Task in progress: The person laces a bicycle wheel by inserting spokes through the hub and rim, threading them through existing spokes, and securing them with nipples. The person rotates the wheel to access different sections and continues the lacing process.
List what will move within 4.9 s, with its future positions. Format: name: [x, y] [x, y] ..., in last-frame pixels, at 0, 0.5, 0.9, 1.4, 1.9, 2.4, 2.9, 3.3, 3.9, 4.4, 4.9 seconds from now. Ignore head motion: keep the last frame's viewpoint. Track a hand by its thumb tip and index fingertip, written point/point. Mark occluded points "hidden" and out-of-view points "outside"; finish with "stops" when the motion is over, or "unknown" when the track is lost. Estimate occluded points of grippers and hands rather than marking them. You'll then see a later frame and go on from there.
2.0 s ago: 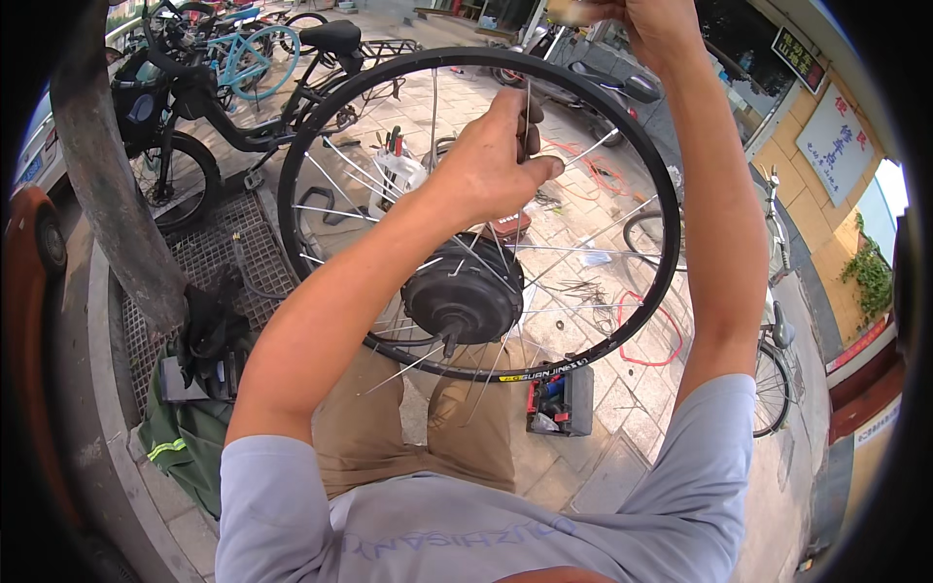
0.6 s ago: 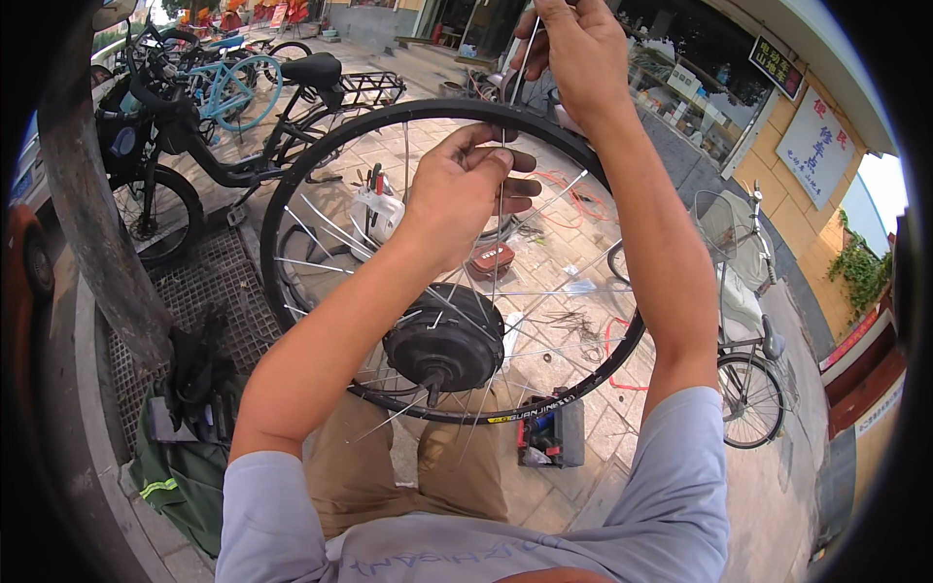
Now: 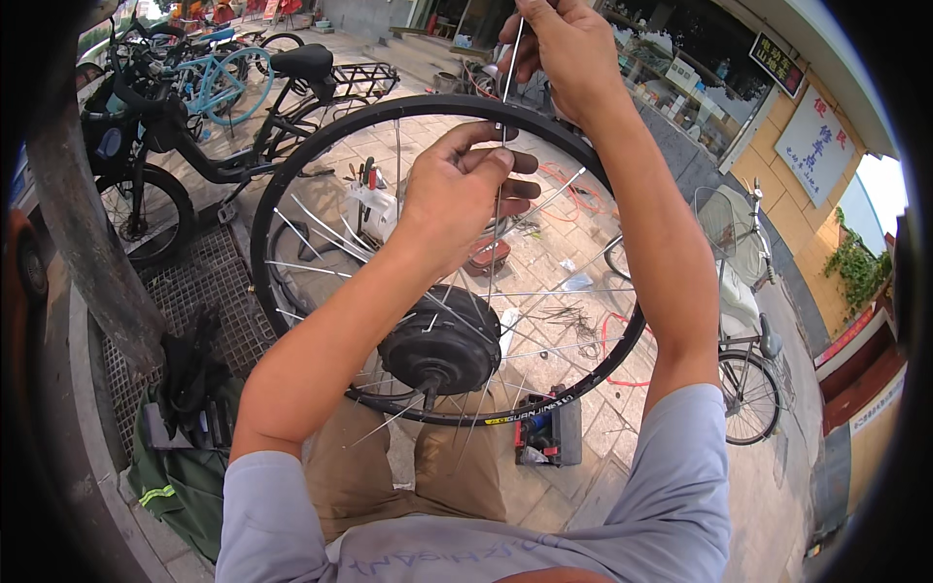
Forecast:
black bicycle wheel with hub motor: [449, 291] [453, 290] [450, 293] [449, 293] [451, 291] [451, 295] [453, 300] [452, 300] [460, 304] [468, 314] [471, 320]
silver metal spoke: [515, 52] [512, 54] [495, 52] [499, 47] [498, 49] [487, 46] [497, 47] [506, 39] [514, 30] [518, 24] [530, 25]
left hand: [510, 158]/[508, 140] [506, 161]/[496, 137] [502, 162]/[494, 136] [502, 161]/[499, 140] [500, 162]/[498, 139] [494, 166]/[491, 139] [504, 168]/[496, 143] [507, 132]/[502, 138] [504, 134]/[514, 145] [512, 139]/[517, 145] [514, 137]/[515, 148]
right hand: outside/[520, 11] outside/[520, 1] outside/[490, 3] outside outside outside outside/[492, 2] outside/[506, 11] [512, 26]/[502, 36] [507, 26]/[505, 38] [515, 26]/[514, 39]

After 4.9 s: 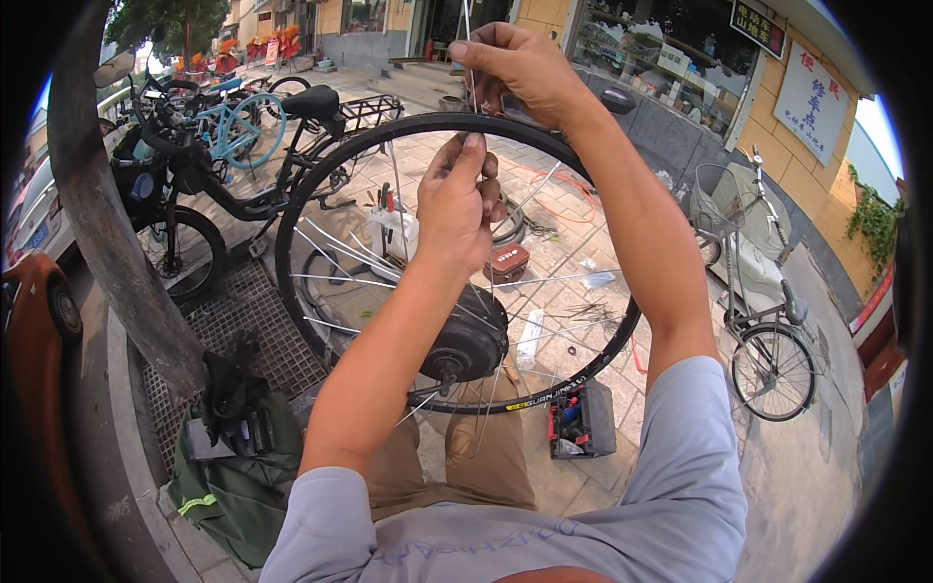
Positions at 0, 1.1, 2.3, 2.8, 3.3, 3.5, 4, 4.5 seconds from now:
silver metal spoke: [469, 47] [469, 50] [470, 55] [476, 51] [483, 43] [500, 31] [473, 56] [472, 56]
right hand: [455, 52]/[462, 60] [468, 45]/[458, 55] [472, 53]/[455, 61] [480, 44]/[459, 50] [492, 24]/[470, 30] [508, 49]/[501, 48] [504, 85]/[500, 90] [502, 87]/[501, 89]

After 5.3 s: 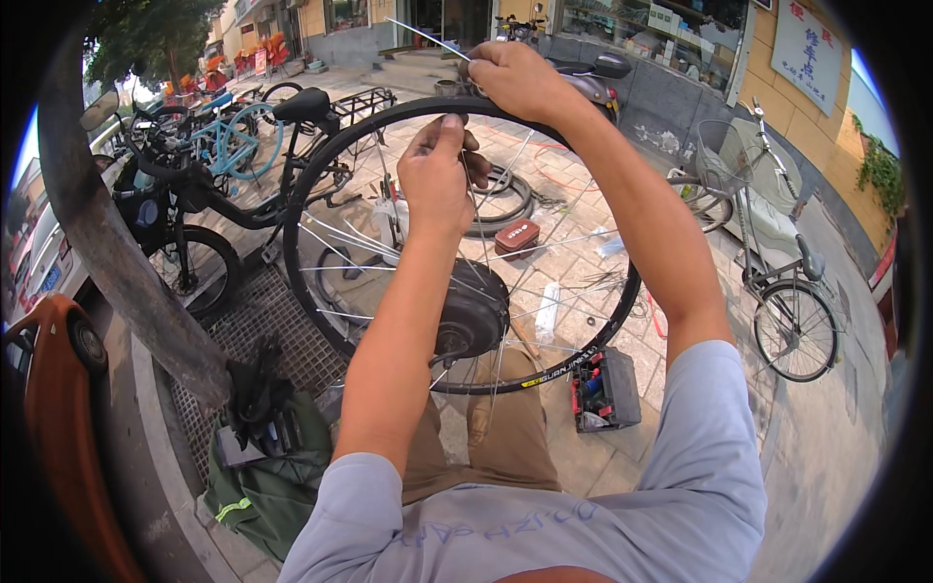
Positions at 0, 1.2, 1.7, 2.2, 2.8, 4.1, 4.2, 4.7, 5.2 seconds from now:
black bicycle wheel with hub motor: [465, 268] [464, 272] [466, 272] [465, 274] [461, 274] [464, 285] [461, 281] [463, 292] [469, 289]
left hand: [455, 120]/[462, 126] [455, 159]/[445, 122] [457, 116]/[449, 123] [452, 116]/[452, 122] [460, 162]/[457, 141] [450, 108]/[466, 123] [440, 105]/[459, 116] [350, 73]/[347, 60] [315, 129]/[319, 145]
right hand: [475, 66]/[475, 68] [473, 67]/[470, 67] [469, 72]/[470, 69] [471, 68]/[468, 69] [461, 75]/[468, 83] [458, 82]/[473, 84] [453, 82]/[467, 84] [466, 86]/[475, 81] [535, 117]/[562, 111]

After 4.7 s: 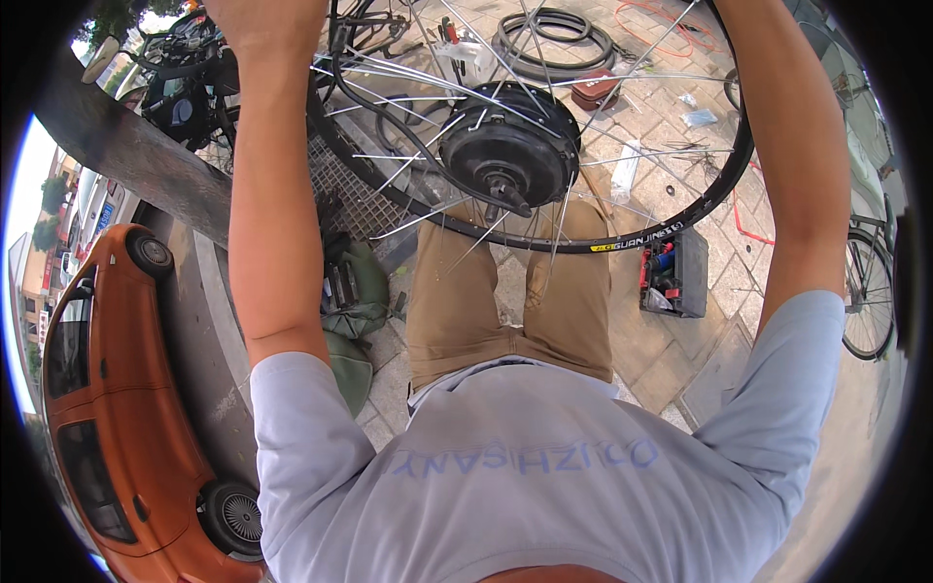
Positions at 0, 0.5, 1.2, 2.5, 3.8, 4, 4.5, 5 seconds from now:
silver metal spoke: hidden hidden [784, 33] [642, 183] [689, 184] [643, 191] [461, 230] [434, 241]
right hand: outside outside [757, 30]/[726, 42] [671, 181]/[662, 186] [678, 157]/[660, 174] [726, 236]/[714, 251] [536, 169]/[532, 142] [507, 171]/[525, 158]

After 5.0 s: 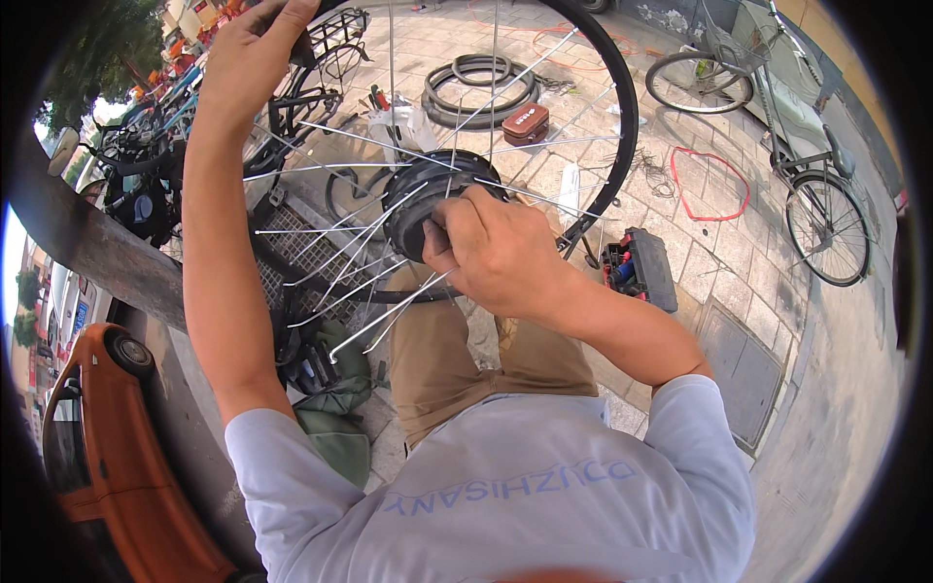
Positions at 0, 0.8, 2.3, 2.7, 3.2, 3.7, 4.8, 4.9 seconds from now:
black bicycle wheel with hub motor: [442, 163] [451, 160] [444, 184] [441, 167] [441, 164] [447, 159] [437, 179] [443, 171]
silver metal spoke: [391, 312] [369, 382] [453, 59] [397, 69] [424, 48] [533, 51] hidden hidden
left hand: outside/[302, 17] outside/[299, 31] [235, 35]/[249, 45] [264, 7]/[266, 38] [265, 9]/[270, 38] [264, 36]/[242, 20] [446, 155]/[436, 121] [451, 151]/[446, 123]
right hand: [442, 234]/[454, 219] [411, 297]/[436, 283] [482, 79]/[502, 111] [431, 91]/[457, 104] [425, 69]/[445, 89] [527, 51]/[517, 68] [504, 39]/[505, 59] [505, 25]/[518, 53]

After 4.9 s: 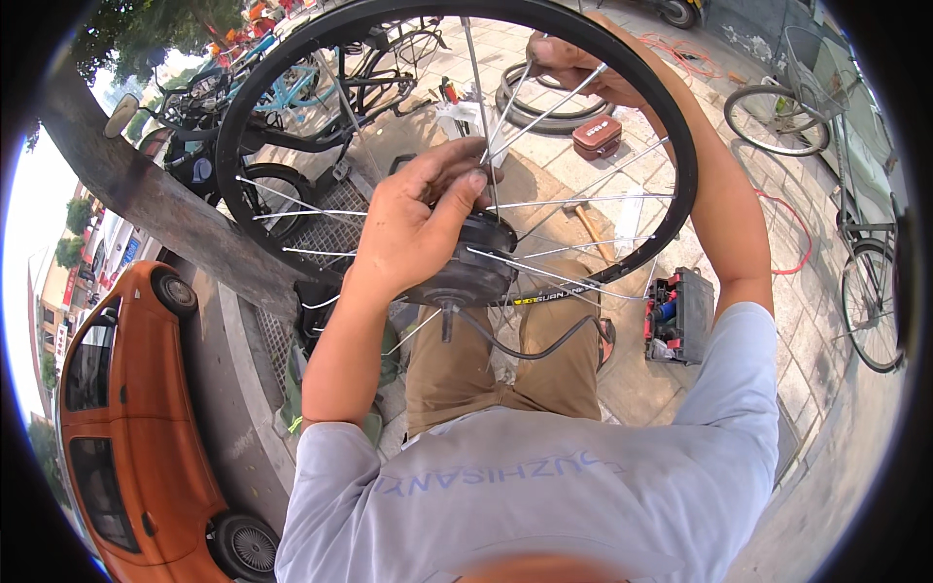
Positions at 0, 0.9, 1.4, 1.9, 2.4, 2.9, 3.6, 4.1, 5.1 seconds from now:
black bicycle wheel with hub motor: [461, 204] [462, 187] [459, 173] [465, 171] [463, 170] [466, 177] [467, 189] [465, 182] [448, 182]
left hand: [470, 184]/[471, 151] [472, 67]/[501, 76] [485, 48]/[503, 54] [486, 61]/[490, 55] [512, 105]/[507, 97] [525, 103]/[513, 49] [505, 111]/[507, 89] [509, 155]/[515, 135] [583, 217]/[579, 208]
right hand: [538, 46]/[556, 77] [501, 36]/[523, 52] [515, 5]/[534, 14] [524, 10]/[541, 23] [525, 7]/[545, 22] outside/[552, 24] outside/[536, 15] outside/[549, 14] outside/[590, 7]

